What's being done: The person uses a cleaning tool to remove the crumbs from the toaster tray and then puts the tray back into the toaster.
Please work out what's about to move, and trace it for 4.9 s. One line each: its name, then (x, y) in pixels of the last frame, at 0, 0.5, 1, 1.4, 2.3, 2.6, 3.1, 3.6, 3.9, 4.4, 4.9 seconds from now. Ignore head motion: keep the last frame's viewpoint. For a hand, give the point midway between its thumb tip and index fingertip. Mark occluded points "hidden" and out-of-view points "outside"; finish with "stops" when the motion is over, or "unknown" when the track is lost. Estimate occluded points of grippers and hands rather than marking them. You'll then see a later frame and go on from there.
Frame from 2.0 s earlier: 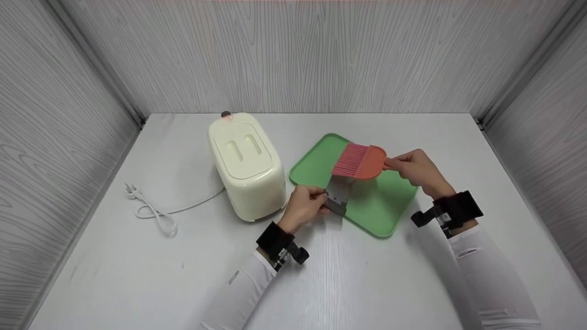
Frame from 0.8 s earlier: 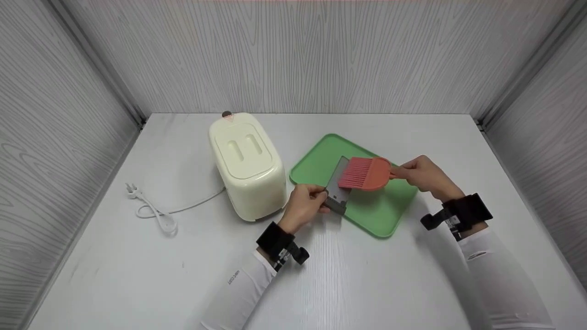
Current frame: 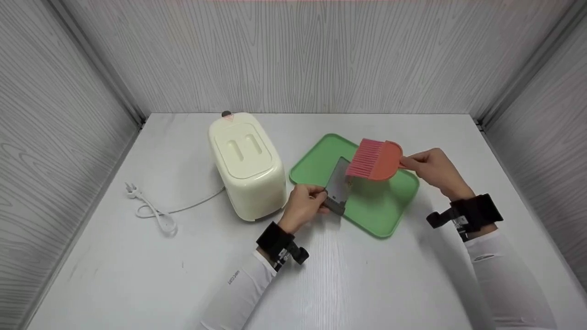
orange brush with pink bristles: (381, 160) (373, 167) (376, 171) (381, 171) (378, 154) (373, 148) (372, 152) (380, 159) (384, 160) (390, 160) (376, 153)
right hand: (395, 157) (387, 163) (390, 167) (396, 167) (392, 153) (385, 149) (385, 152) (392, 156) (397, 158) (403, 157) (390, 151)

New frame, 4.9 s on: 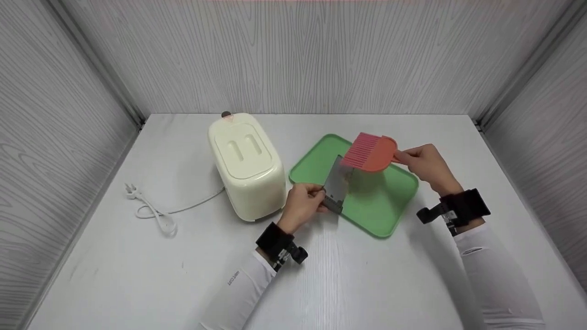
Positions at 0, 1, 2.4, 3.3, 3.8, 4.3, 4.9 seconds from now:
orange brush with pink bristles: (375, 153) (363, 169) (380, 168) (388, 161) (375, 166) (367, 178) (369, 176)
right hand: (389, 152) (377, 163) (394, 162) (401, 157) (389, 162) (380, 173) (385, 174)

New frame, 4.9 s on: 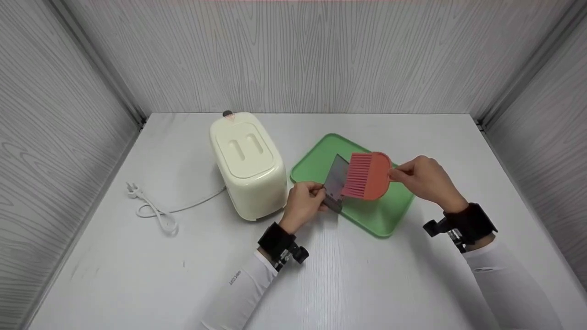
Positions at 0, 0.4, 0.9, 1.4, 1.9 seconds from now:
orange brush with pink bristles: (371, 176) (374, 172) (379, 166) (385, 162) (387, 156)
right hand: (386, 174) (386, 167) (392, 163) (397, 162) (400, 156)

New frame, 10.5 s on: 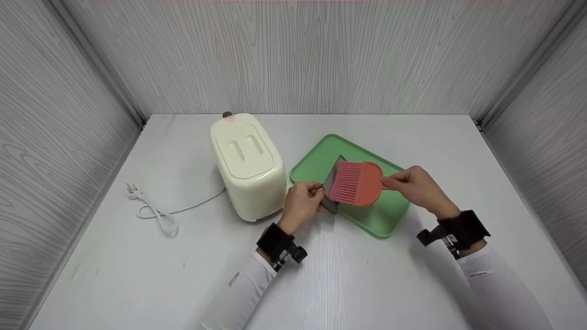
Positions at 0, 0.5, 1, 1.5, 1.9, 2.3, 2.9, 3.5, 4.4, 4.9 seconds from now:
orange brush with pink bristles: (360, 183) (369, 182) (373, 178) (377, 172) (382, 168) (388, 164) (372, 156) (364, 163) (372, 169) (374, 168)
right hand: (376, 179) (382, 176) (387, 172) (390, 169) (395, 166) (401, 163) (387, 153) (379, 160) (386, 163) (386, 164)

